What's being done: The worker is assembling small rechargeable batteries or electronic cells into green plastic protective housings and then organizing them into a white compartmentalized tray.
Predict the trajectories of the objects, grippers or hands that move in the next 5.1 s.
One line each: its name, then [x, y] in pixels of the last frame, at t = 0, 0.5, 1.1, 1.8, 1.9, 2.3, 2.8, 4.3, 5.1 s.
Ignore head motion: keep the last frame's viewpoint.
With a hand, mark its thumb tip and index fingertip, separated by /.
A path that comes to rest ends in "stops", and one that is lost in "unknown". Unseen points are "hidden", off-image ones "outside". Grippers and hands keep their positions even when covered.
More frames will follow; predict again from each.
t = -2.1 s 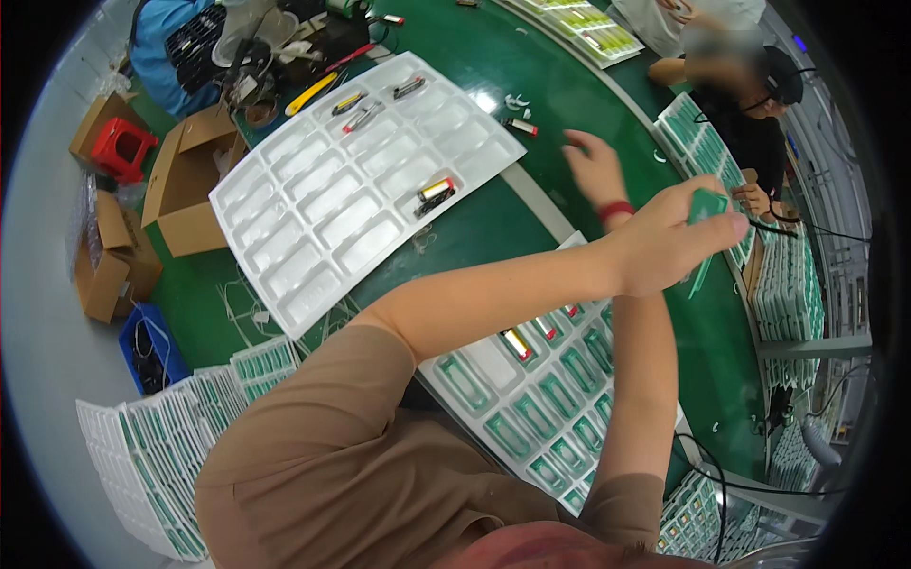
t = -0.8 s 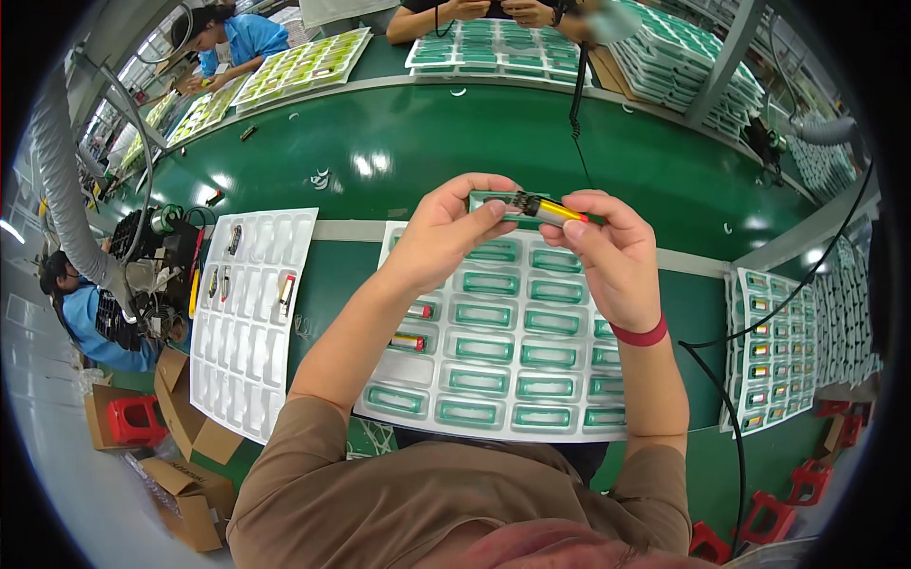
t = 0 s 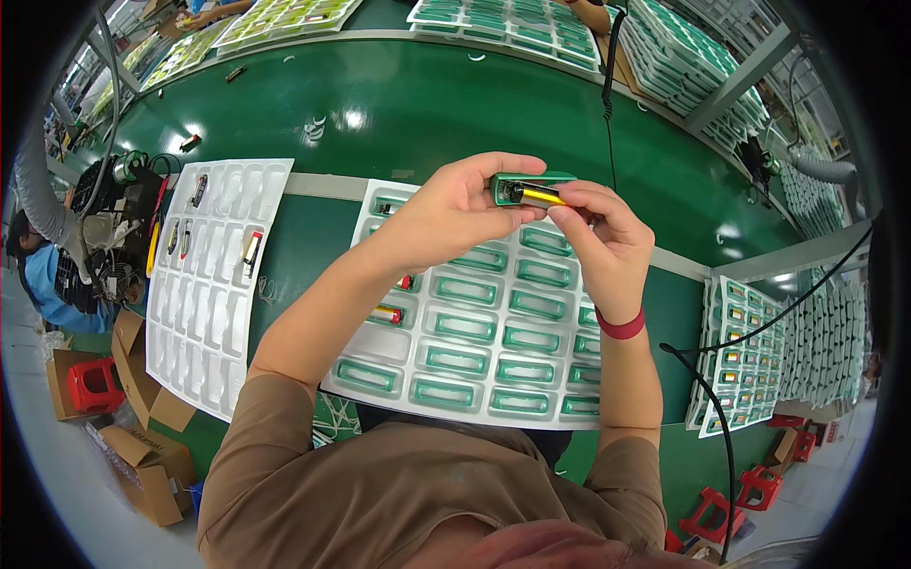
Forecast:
green plastic housing: [531, 189] [538, 189] [535, 196] [536, 193] [537, 195] [535, 212] [519, 206] [553, 215] [365, 340]
yellow and silver battery module with red end: [538, 195] [544, 199] [537, 201] hidden hidden hidden hidden [553, 214] [368, 341]
left hand: [528, 214]/[541, 169] [530, 212]/[543, 175] [522, 203]/[538, 180] [505, 201]/[528, 177] [505, 202]/[529, 177] [496, 216]/[527, 191] [482, 212]/[514, 187] [516, 195]/[540, 169] [292, 326]/[292, 312]
right hand: [560, 215]/[562, 193] [560, 217]/[558, 197] [552, 219]/[559, 172] [553, 212]/[562, 184] [556, 214]/[564, 186] [554, 232]/[552, 197] [545, 228]/[537, 196] [585, 225]/[571, 194] [383, 332]/[384, 332]

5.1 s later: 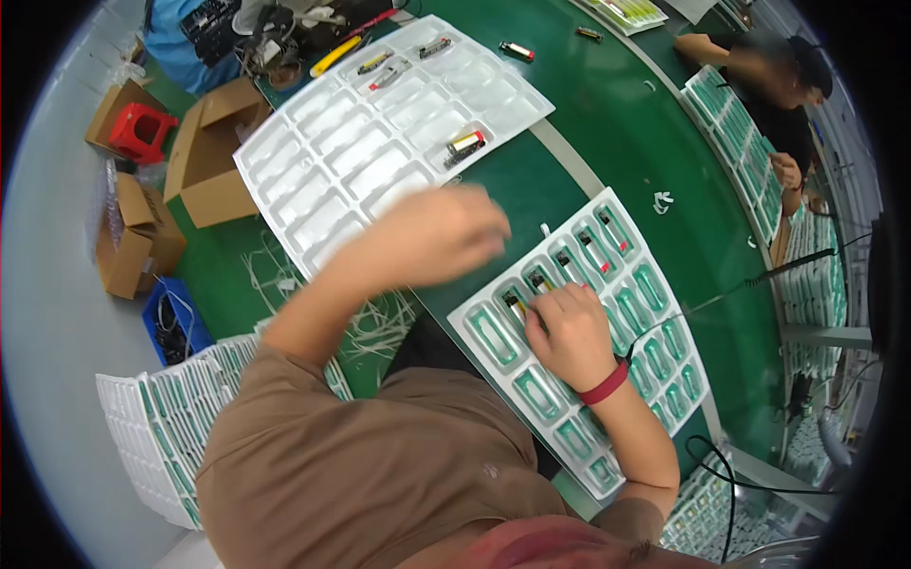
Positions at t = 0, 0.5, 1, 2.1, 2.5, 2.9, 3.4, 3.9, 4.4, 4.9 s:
yellow and silver battery module with red end: [434, 47] [434, 47] [427, 40] [733, 330] [736, 325] [713, 343] [704, 333] [740, 341] [742, 343] [742, 334]
left hand: [485, 248]/[491, 235] [471, 92]/[468, 90] [428, 43]/[422, 35] [722, 329]/[739, 304] [728, 314]/[740, 307] [726, 320]/[716, 338] [729, 305]/[704, 348] [722, 347]/[746, 316] [720, 340]/[741, 325] [721, 337]/[739, 321]
right hand: [537, 310]/[542, 312] [589, 324]/[591, 316] [630, 355]/[635, 352] [731, 340]/[721, 324] [743, 344]/[720, 328] [714, 353]/[730, 337] [699, 351]/[720, 339] [721, 351]/[746, 345] stops

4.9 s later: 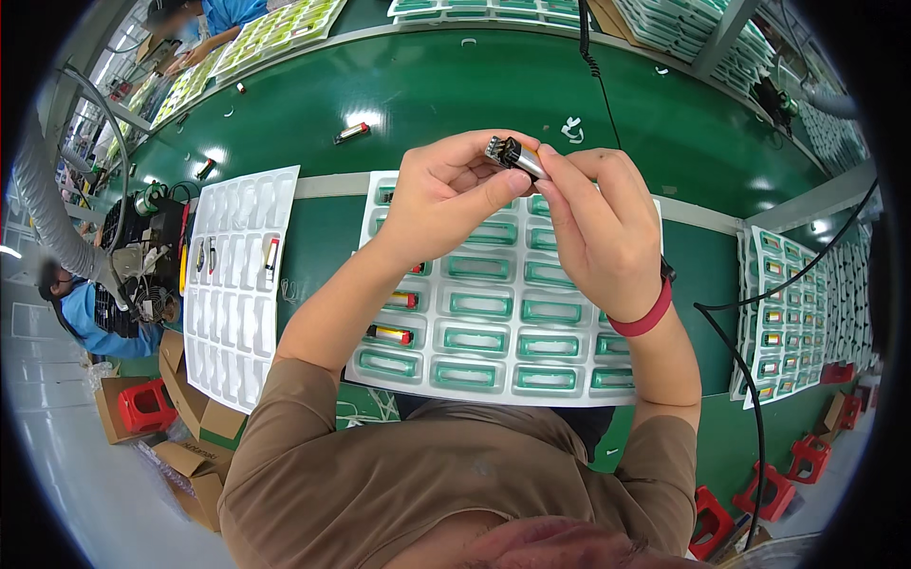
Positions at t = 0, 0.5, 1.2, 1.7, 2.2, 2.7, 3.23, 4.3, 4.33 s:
yellow and silver battery module with red end: [520, 159] [525, 158] [536, 155] [529, 153] [516, 160] [512, 163] [519, 151] [632, 114] [630, 117]
left hand: [521, 183]/[532, 144] [521, 176]/[533, 139] [521, 177]/[533, 132] [518, 172]/[529, 137] [513, 183]/[521, 137] [513, 190]/[522, 136] [506, 168]/[510, 118] [397, 140]/[409, 124] [412, 155]/[423, 142]
right hand: [546, 188]/[547, 153] [552, 180]/[551, 152] [564, 173]/[562, 143] [557, 181]/[558, 144] [545, 190]/[547, 160] [545, 186]/[541, 158] [545, 181]/[550, 137] [661, 121]/[653, 93] [663, 120]/[652, 92]

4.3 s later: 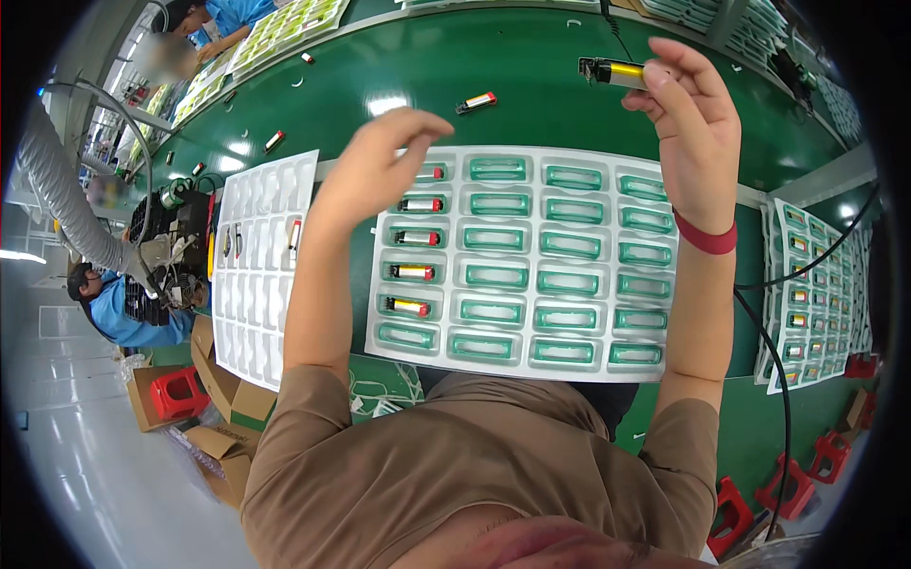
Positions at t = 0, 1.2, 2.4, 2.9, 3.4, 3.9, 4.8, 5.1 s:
yellow and silver battery module with red end: [622, 73] [589, 82] [546, 104] [526, 120] [524, 123] [519, 125] [528, 131] [527, 123]
green plastic housing: [406, 337] [456, 159] [499, 121] [515, 119] [515, 125] [513, 127] [523, 129] [522, 125]
left hand: [416, 129]/[427, 116] [440, 139]/[464, 147] [495, 125]/[503, 106] [466, 111]/[516, 100] [473, 113]/[517, 108] [467, 110]/[517, 109] [508, 136]/[528, 116] [507, 132]/[522, 113]
right hand: [655, 72]/[642, 47] [627, 94]/[606, 70] [584, 115]/[572, 94] [555, 128]/[552, 110] [555, 130]/[553, 111] [553, 137]/[549, 118] [552, 138]/[546, 119] [553, 130]/[550, 99]

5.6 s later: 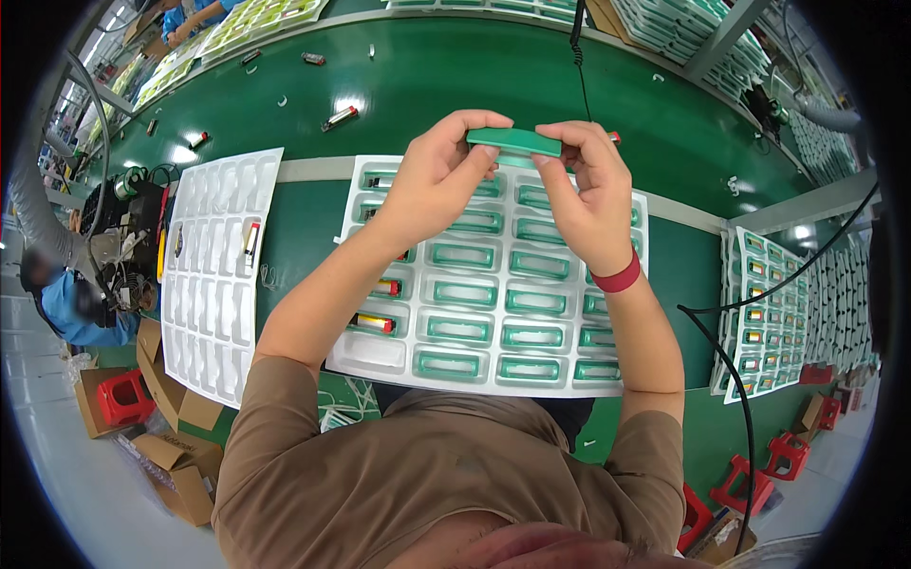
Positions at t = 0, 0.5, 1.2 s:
green plastic housing: [514, 142] [514, 147] [525, 192]
left hand: [496, 150]/[507, 127] [494, 152]/[505, 103] [503, 193]/[513, 163]
right hand: [543, 159]/[542, 133] [537, 168]/[539, 131] [527, 199]/[553, 163]

